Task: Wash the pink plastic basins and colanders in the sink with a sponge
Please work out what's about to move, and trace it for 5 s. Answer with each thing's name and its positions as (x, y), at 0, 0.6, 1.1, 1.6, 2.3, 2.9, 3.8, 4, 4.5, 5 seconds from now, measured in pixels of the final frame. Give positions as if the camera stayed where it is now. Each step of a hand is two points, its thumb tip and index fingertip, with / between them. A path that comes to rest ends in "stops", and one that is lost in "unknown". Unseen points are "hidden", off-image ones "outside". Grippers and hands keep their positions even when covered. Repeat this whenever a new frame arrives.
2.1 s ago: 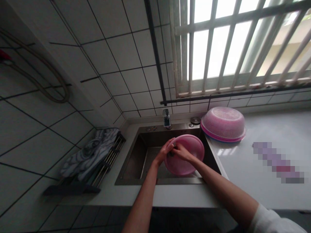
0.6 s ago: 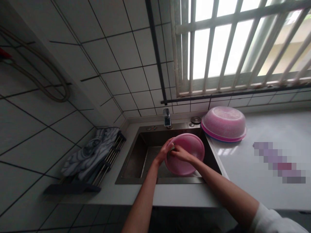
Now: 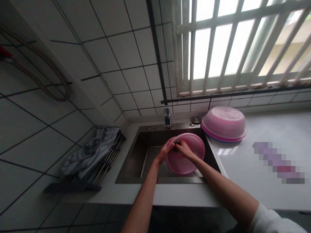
green scouring sponge: (176, 145) (171, 152) (175, 147) (176, 147) (177, 141) (173, 150) (174, 148) (174, 147) (174, 149) (176, 146)
right hand: (173, 145)/(172, 145) (170, 151)/(170, 153) (172, 147)/(171, 147) (172, 146)/(171, 146) (175, 144)/(173, 143) (171, 149)/(170, 150) (172, 146)/(171, 146) (171, 148)/(171, 149) (171, 148)/(170, 149) (172, 146)/(171, 146)

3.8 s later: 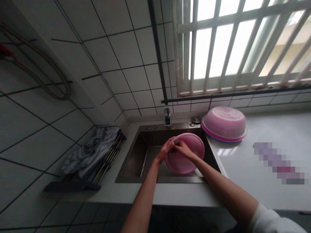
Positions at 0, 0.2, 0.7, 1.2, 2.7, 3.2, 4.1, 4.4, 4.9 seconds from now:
right hand: (172, 146)/(171, 146) (171, 148)/(171, 149) (171, 147)/(170, 149) (172, 146)/(171, 146) (173, 145)/(171, 145) (171, 148)/(170, 149) (172, 146)/(171, 147) (171, 150)/(170, 151) (170, 151)/(169, 152)

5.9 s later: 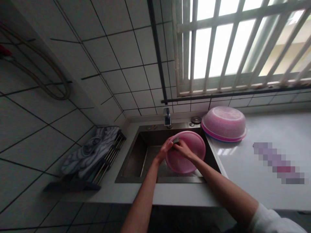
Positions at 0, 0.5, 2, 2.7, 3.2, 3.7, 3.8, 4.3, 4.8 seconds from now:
green scouring sponge: (175, 142) (171, 151) (171, 150) (172, 149) (177, 143) (175, 142) (171, 149) (176, 145) (176, 142)
right hand: (173, 145)/(171, 145) (170, 150)/(169, 151) (170, 149)/(170, 150) (171, 148)/(170, 149) (174, 144)/(172, 145) (172, 146)/(171, 147) (170, 149)/(170, 151) (172, 146)/(170, 146) (173, 145)/(172, 146)

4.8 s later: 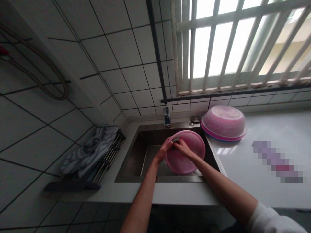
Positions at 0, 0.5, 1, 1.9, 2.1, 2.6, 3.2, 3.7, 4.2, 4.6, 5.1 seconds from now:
green scouring sponge: (175, 141) (170, 149) (175, 143) (177, 139) (173, 143) (177, 139) (169, 151) (173, 144) (176, 141) (176, 142) (172, 145)
right hand: (173, 144)/(171, 146) (169, 149)/(169, 151) (173, 145)/(172, 146) (176, 141)/(175, 141) (172, 146)/(170, 147) (175, 142)/(173, 142) (170, 150)/(169, 152) (171, 146)/(171, 147) (174, 142)/(172, 143) (174, 142)/(173, 143) (170, 147)/(169, 148)

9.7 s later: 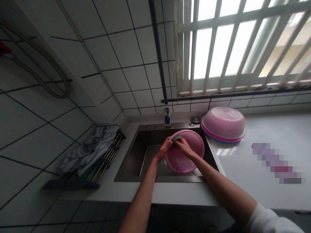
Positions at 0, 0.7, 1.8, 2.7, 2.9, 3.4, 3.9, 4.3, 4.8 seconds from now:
green scouring sponge: (176, 140) (177, 140) (169, 155) (171, 148) (173, 144) (170, 148) (174, 144) (176, 140) (175, 140)
right hand: (173, 143)/(172, 143) (175, 141)/(174, 141) (169, 154)/(168, 156) (170, 147)/(169, 149) (170, 146)/(169, 147) (169, 149)/(169, 151) (171, 145)/(170, 146) (173, 142)/(172, 143) (172, 144)/(171, 145)

